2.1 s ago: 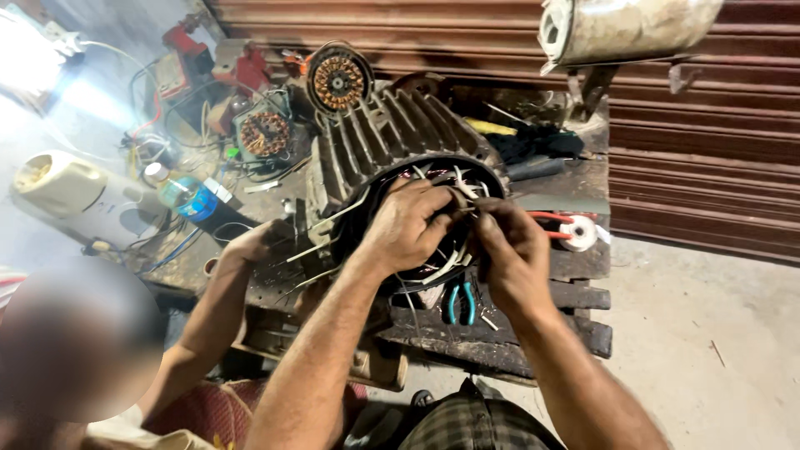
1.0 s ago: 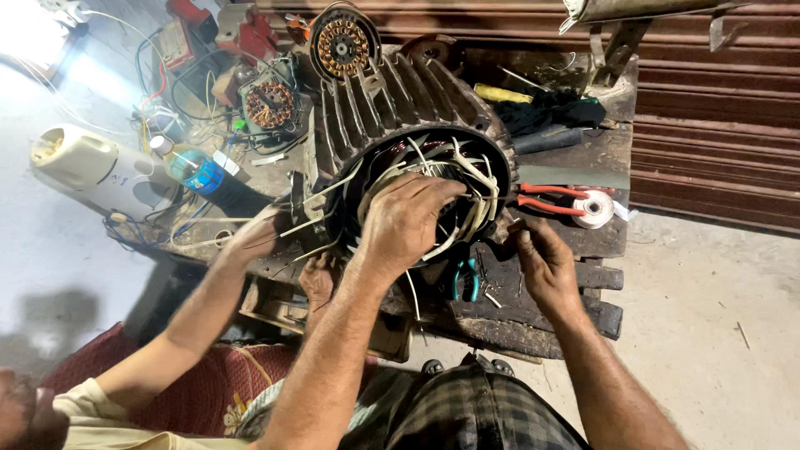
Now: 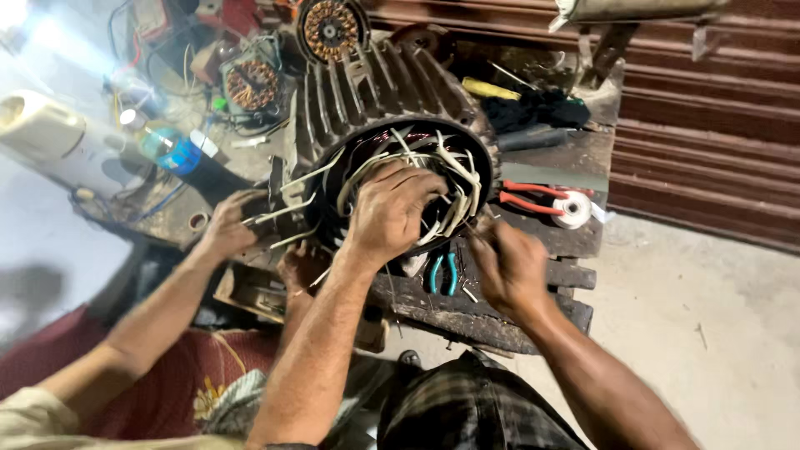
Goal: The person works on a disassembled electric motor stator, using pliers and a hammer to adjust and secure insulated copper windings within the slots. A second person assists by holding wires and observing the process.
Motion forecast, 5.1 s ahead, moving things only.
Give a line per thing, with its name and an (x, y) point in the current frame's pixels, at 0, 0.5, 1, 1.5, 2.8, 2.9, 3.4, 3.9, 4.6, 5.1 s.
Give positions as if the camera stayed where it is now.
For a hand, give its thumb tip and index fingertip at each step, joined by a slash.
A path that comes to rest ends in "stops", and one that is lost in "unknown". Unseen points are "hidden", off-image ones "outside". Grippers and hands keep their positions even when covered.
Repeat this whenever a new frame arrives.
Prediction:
flat metal scraping blade: (472, 229) (470, 202) (467, 167) hidden (545, 221) (525, 236) (525, 257) hidden hidden (563, 225)
left hand: (427, 187)/(442, 183) (431, 179)/(439, 174) (405, 155)/(415, 156) (406, 159)/(411, 162) (434, 169)/(441, 160) (432, 171)/(440, 163) (431, 181)/(445, 169) (444, 181)/(451, 169) (438, 200)/(433, 189) (313, 198)/(319, 184)
right hand: (480, 237)/(483, 246) (483, 210)/(478, 230) (480, 176)/(467, 161) (474, 94)/(471, 86) (549, 148)/(539, 157) (508, 175)/(499, 167) (525, 201)/(516, 172) (512, 223)/(505, 199) (594, 215)/(588, 182) (573, 231)/(568, 220)

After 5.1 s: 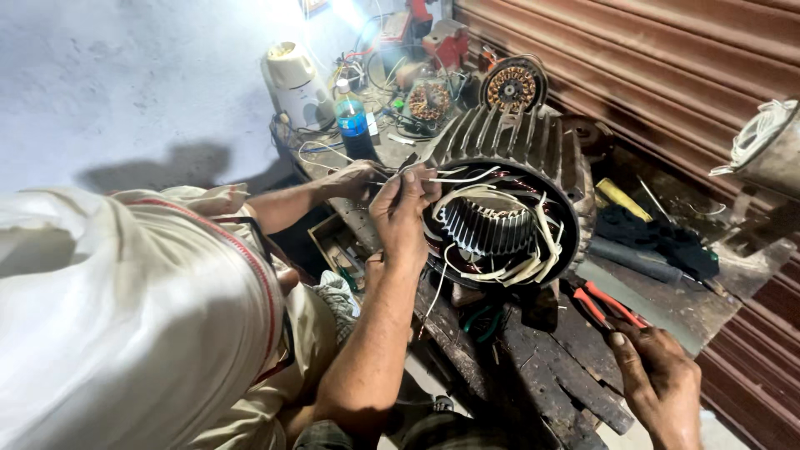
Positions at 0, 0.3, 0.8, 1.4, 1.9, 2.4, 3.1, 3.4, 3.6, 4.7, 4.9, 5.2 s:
flat metal scraping blade: (609, 328) (598, 320) (587, 327) (583, 341) (589, 331) (568, 224) (582, 218) (590, 289) (578, 239) (595, 298) (568, 253) (655, 294)
left hand: (411, 176)/(421, 170) (388, 172)/(401, 168) (427, 153)/(425, 150) (428, 157)/(442, 156) (531, 221)/(548, 207) (547, 213)/(558, 206) (552, 208)/(559, 199) (548, 207)/(555, 199) (544, 210)/(554, 200) (530, 218)/(543, 216) stops
right hand: (616, 337)/(618, 327) (607, 336)/(609, 324) (592, 342)/(594, 335) (586, 351)/(586, 346) (592, 343)/(594, 331) (566, 234)/(578, 213) (590, 215)/(588, 215) (627, 251)/(635, 235) (598, 224)/(592, 222) (623, 294)/(606, 293) (542, 252)/(571, 253) (576, 295)/(620, 300)

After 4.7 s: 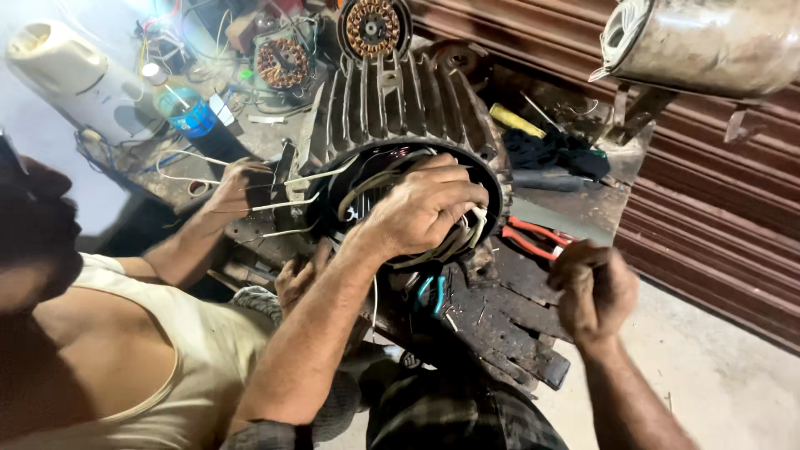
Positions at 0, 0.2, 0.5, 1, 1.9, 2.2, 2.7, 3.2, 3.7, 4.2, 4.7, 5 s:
flat metal scraping blade: (556, 273) (510, 225) (604, 245) (597, 245) (604, 299) hidden hidden hidden hidden hidden (422, 219) (508, 205)
white-sleeved copper lead wire: hidden hidden hidden hidden hidden hidden hidden hidden hidden (375, 203) (395, 199) (395, 202)
left hand: (465, 208)/(478, 201) (470, 207)/(482, 202) (465, 207)/(477, 203) (463, 213)/(478, 211) (463, 187)/(460, 178) (327, 158)/(327, 145) (250, 160)/(270, 147) (256, 162)/(275, 153) (273, 182)/(291, 186) (391, 215)/(402, 201) (384, 204)/(395, 191) (373, 216)/(397, 194)
right hand: (583, 263)/(563, 261) (485, 233)/(513, 224) (532, 268)/(573, 259) (527, 275)/(567, 261) (593, 295)/(596, 298) (584, 300)/(579, 297) (569, 282)/(569, 278) (562, 280)/(560, 274) (552, 297)/(547, 287) (547, 294)/(544, 287) (411, 235)/(430, 215) (418, 223)/(429, 214)

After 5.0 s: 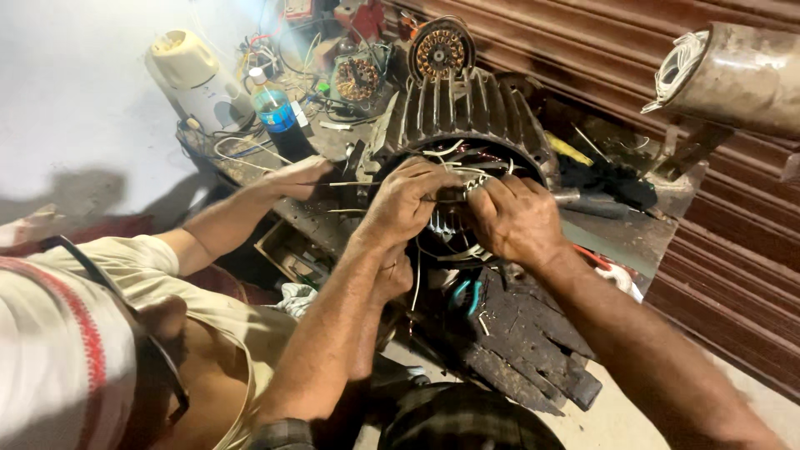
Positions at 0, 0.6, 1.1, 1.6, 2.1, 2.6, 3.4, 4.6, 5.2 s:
flat metal scraping blade: (562, 200) (468, 203) (505, 190) (546, 176) (591, 161) (562, 209) (521, 278) hidden (609, 223)
white-sleeved copper lead wire: (458, 188) (464, 193) (478, 183) (474, 182) (477, 173) (486, 168) (478, 168) stops
left hand: (436, 198)/(462, 180) (449, 185)/(463, 173) (467, 175)/(471, 170) (469, 176)/(470, 171) (457, 187)/(471, 173) (466, 183)/(476, 170) (465, 165)/(468, 161) (461, 177)/(466, 168) (469, 176)/(467, 170)
right hand: (475, 210)/(487, 202) (469, 210)/(481, 221) (491, 205)/(478, 215) (523, 218)/(511, 234) (515, 196)/(528, 198) (493, 191)/(485, 205) (530, 227)/(510, 229) (493, 177)/(487, 175) (604, 176)/(596, 172)

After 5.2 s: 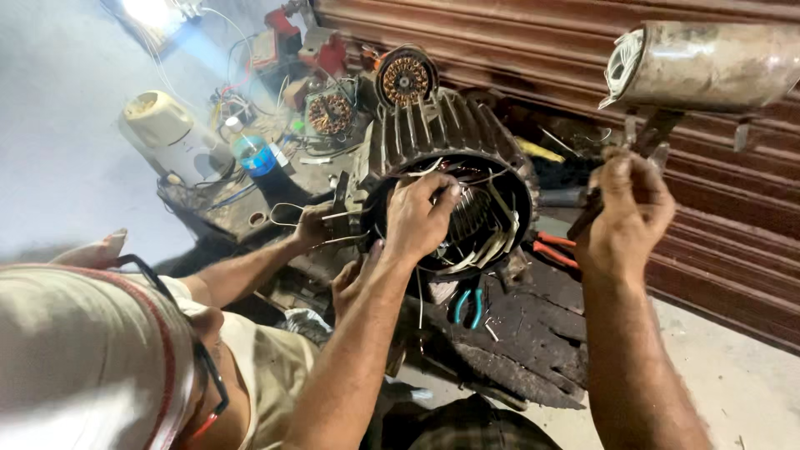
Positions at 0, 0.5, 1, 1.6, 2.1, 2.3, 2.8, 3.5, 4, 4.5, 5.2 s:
flat metal scraping blade: (588, 215) (536, 220) (545, 169) (478, 165) (429, 162) (459, 136) (448, 147) (433, 162) (461, 190) (486, 214) hidden
white-sleeved copper lead wire: (460, 188) (463, 185) (453, 181) (434, 173) (423, 170) (435, 168) (433, 166) (425, 167) (429, 168) (469, 189) (462, 199)
left hand: (454, 191)/(451, 187) (453, 192)/(452, 187) (438, 190)/(440, 198) (430, 186)/(440, 196) (419, 179)/(433, 179) (427, 184)/(437, 184) (427, 180)/(436, 186) (424, 174)/(433, 185) (422, 173)/(430, 177) (454, 191)/(459, 184) (434, 206)/(453, 186)
right hand: (575, 173)/(568, 171) (546, 174)/(538, 172) (541, 152)/(541, 145) (507, 97)/(505, 84) (447, 165)/(441, 154) (462, 152)/(446, 129) (502, 49)/(495, 38) (451, 160)/(434, 144) (509, 77)/(500, 63) (486, 224)/(489, 199) (459, 202)/(470, 172)

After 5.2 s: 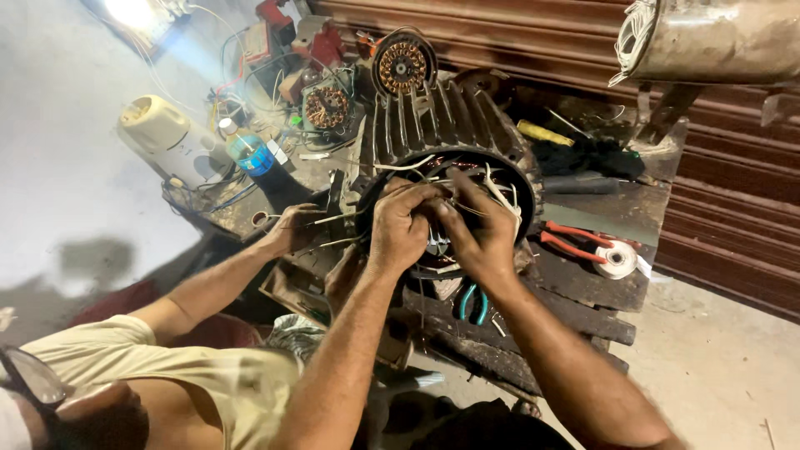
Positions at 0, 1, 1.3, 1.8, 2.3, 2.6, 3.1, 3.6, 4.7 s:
flat metal scraping blade: hidden hidden hidden (554, 234) (443, 192) (450, 184) (462, 171) (450, 173) (444, 152)
white-sleeved copper lead wire: (450, 200) (425, 181) (448, 182) (449, 181) (440, 182) (451, 175) (452, 172) (446, 173) (436, 161)
left hand: (422, 207)/(440, 186) (420, 207)/(436, 186) (433, 201)/(433, 187) (437, 195)/(440, 183) (433, 189)/(431, 180) (438, 185)/(431, 180) (439, 186)/(439, 179) (435, 187)/(440, 187) (421, 173)/(409, 167)
right hand: (446, 205)/(456, 172) (443, 209)/(432, 187) (481, 216)/(490, 180) (542, 210)/(539, 191) (450, 205)/(450, 186) (522, 154)/(522, 155) (477, 170)/(472, 164) (458, 167)/(458, 168) (454, 134)/(446, 127)

